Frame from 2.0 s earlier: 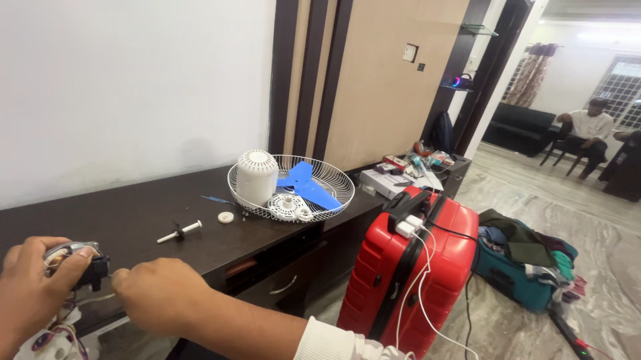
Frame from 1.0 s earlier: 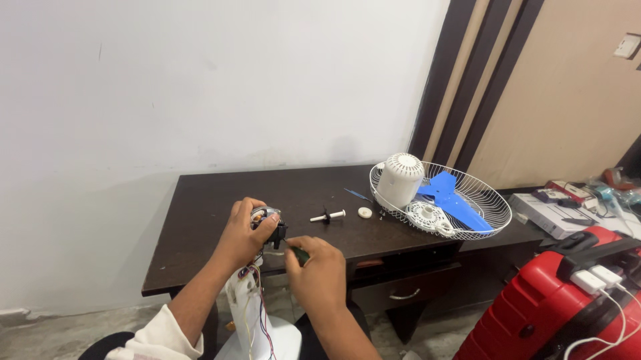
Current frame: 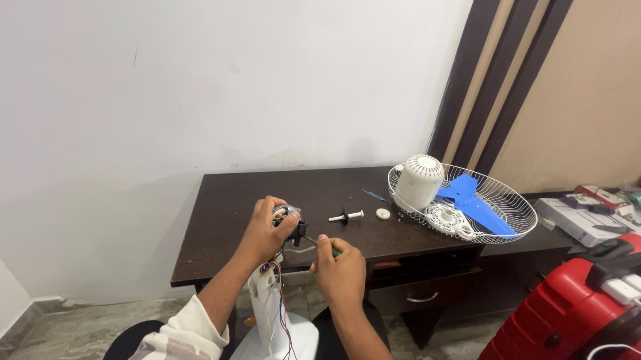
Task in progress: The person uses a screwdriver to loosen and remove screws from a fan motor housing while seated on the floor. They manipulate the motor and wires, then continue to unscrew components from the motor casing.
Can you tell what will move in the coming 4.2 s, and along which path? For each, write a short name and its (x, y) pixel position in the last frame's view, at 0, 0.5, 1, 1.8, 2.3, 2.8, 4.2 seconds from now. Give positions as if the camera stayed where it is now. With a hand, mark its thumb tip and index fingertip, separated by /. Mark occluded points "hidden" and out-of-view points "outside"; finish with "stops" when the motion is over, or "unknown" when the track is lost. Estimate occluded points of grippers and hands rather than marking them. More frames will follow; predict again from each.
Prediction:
green-handled screwdriver: (327, 248) (323, 249) hidden hidden (314, 242) (313, 245) (308, 237)
fan motor with black gearbox: (289, 222) (287, 223) (287, 223) (277, 219) (288, 222) stops
left hand: (295, 215)/(283, 207) (292, 216)/(280, 206) (294, 216)/(279, 206) (284, 214)/(270, 204) (295, 216)/(281, 206) stops
right hand: (321, 235)/(315, 252) (318, 237)/(312, 253) (310, 235)/(309, 247) (303, 241)/(304, 246) (314, 246)/(315, 240) stops

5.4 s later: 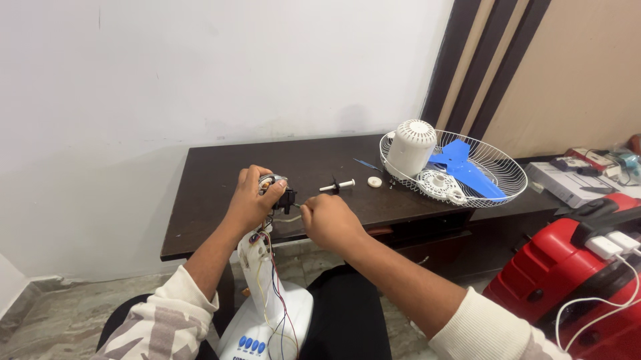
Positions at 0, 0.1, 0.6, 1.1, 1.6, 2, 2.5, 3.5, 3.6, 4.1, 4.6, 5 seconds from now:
green-handled screwdriver: (298, 207) (299, 207) (296, 207) (309, 213) (308, 214) (308, 215) (311, 229) (319, 235) (319, 234) (320, 235) (320, 233) (322, 228)
left hand: (281, 185)/(268, 177) (282, 185)/(268, 177) (282, 184)/(267, 176) (275, 184)/(266, 175) (270, 185)/(264, 179) (253, 179)/(261, 179) (270, 181)/(264, 182) (280, 199)/(272, 183) (277, 197)/(271, 182) (279, 198)/(271, 181) (279, 204)/(268, 182) (281, 227)/(268, 182)
right hand: (302, 207)/(304, 214) (302, 208)/(305, 215) (315, 225)/(311, 211) (300, 210)/(306, 212) (299, 216)/(302, 216) (302, 208)/(307, 208) (303, 224)/(305, 224) (318, 226)/(312, 234) (318, 226)/(311, 233) (321, 225)/(312, 234) (323, 224)/(313, 234) (325, 220)/(319, 230)

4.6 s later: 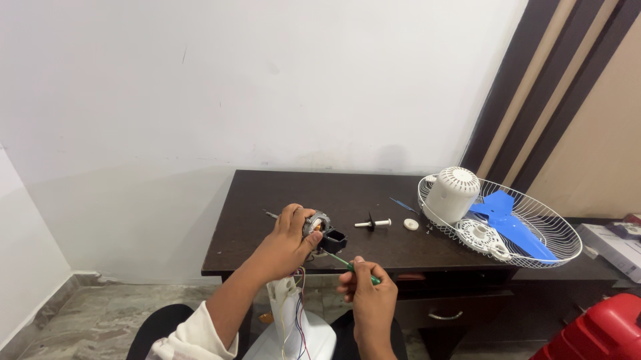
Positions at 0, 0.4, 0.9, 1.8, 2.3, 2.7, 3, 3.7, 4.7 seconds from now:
green-handled screwdriver: (355, 269) (357, 264) (357, 263) (360, 249) (355, 249) (356, 252) (363, 252) (360, 247) hidden
fan motor with black gearbox: (317, 231) (316, 233) (313, 231) (314, 227) (314, 226) (314, 226) (314, 229) (313, 223) (308, 221)
left hand: (318, 235)/(310, 212) (317, 257)/(310, 212) (323, 255)/(307, 213) (328, 250)/(307, 210) (330, 248)/(307, 208) (329, 246)/(308, 209) (329, 249)/(306, 208) (328, 242)/(303, 206) (325, 243)/(322, 209)
right hand: (359, 260)/(347, 269) (361, 256)/(354, 266) (359, 254)/(353, 264) (360, 244)/(362, 250) (359, 247)/(357, 252) (366, 245)/(358, 252) (358, 244)/(359, 250) (360, 239)/(353, 249) (347, 238)/(344, 244)

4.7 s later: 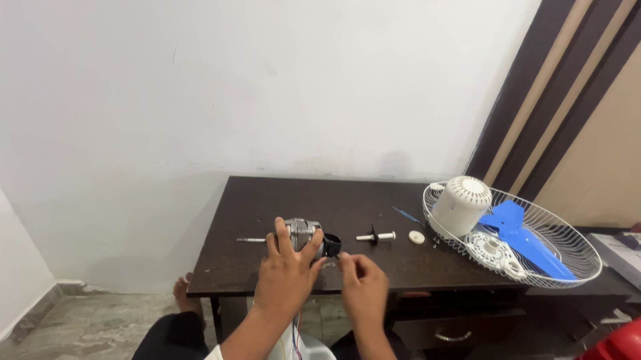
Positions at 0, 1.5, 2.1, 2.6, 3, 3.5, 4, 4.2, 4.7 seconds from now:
green-handled screwdriver: hidden hidden hidden (349, 259) (364, 261) (359, 271) stops
left hand: (322, 263)/(319, 225) (331, 242)/(309, 235) (324, 248)/(318, 232) (320, 249)/(322, 232) (316, 251)/(328, 237) stops
right hand: (346, 256)/(344, 262) (331, 255)/(326, 255) (323, 261)/(327, 255) (345, 259)/(354, 254) (370, 268)/(369, 265) (365, 266)/(360, 275) (362, 262)/(355, 275) stops

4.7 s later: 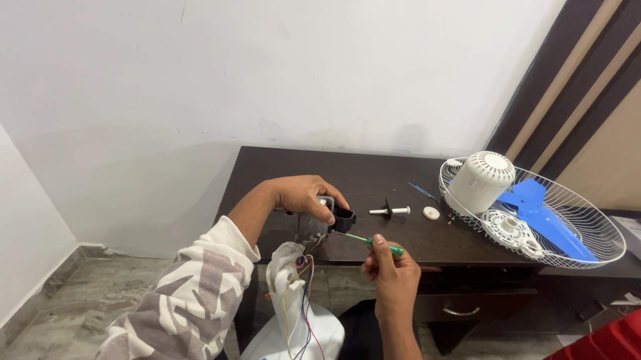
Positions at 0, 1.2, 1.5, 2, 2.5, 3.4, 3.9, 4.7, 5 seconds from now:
left hand: (327, 223)/(344, 212) (333, 220)/(336, 206) (333, 219)/(336, 205) (335, 219)/(336, 205) (336, 219)/(334, 204) (338, 217)/(332, 203) stops
right hand: (377, 237)/(370, 249) (373, 231)/(373, 236) (369, 233)/(368, 236) (369, 232)/(368, 235) (366, 235)/(372, 235) (346, 221)/(344, 230) (344, 224)/(341, 230) stops

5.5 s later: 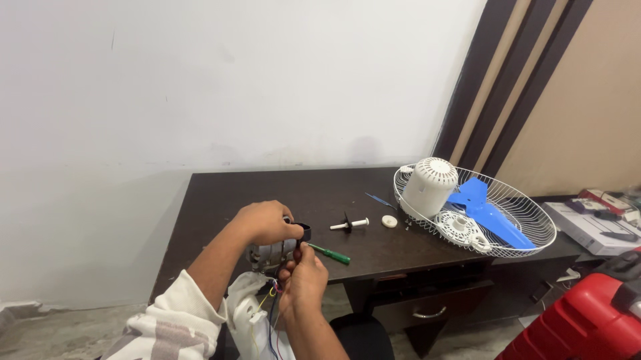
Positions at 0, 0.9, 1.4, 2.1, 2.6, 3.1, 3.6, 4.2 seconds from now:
green-handled screwdriver: (330, 253) (330, 253) (330, 253) (330, 253) (330, 253) (330, 253) (327, 244) (331, 267)
fan motor with black gearbox: (275, 246) (273, 245) (271, 241) (277, 237) (280, 245) (263, 249) (257, 236) (259, 237)
left hand: (297, 234)/(287, 225) (294, 235)/(290, 223) (286, 239)/(299, 229) (282, 244)/(301, 229) (297, 233)/(301, 233) (295, 222)/(278, 213) (247, 249)/(258, 213) (265, 261)/(260, 217)
right hand: (305, 243)/(298, 251) (404, 228)/(406, 229) (411, 229)/(411, 226) (410, 233)/(409, 226) (308, 254)/(309, 232) (243, 268)/(262, 258) (325, 248)/(336, 235) (321, 264)/(328, 258)

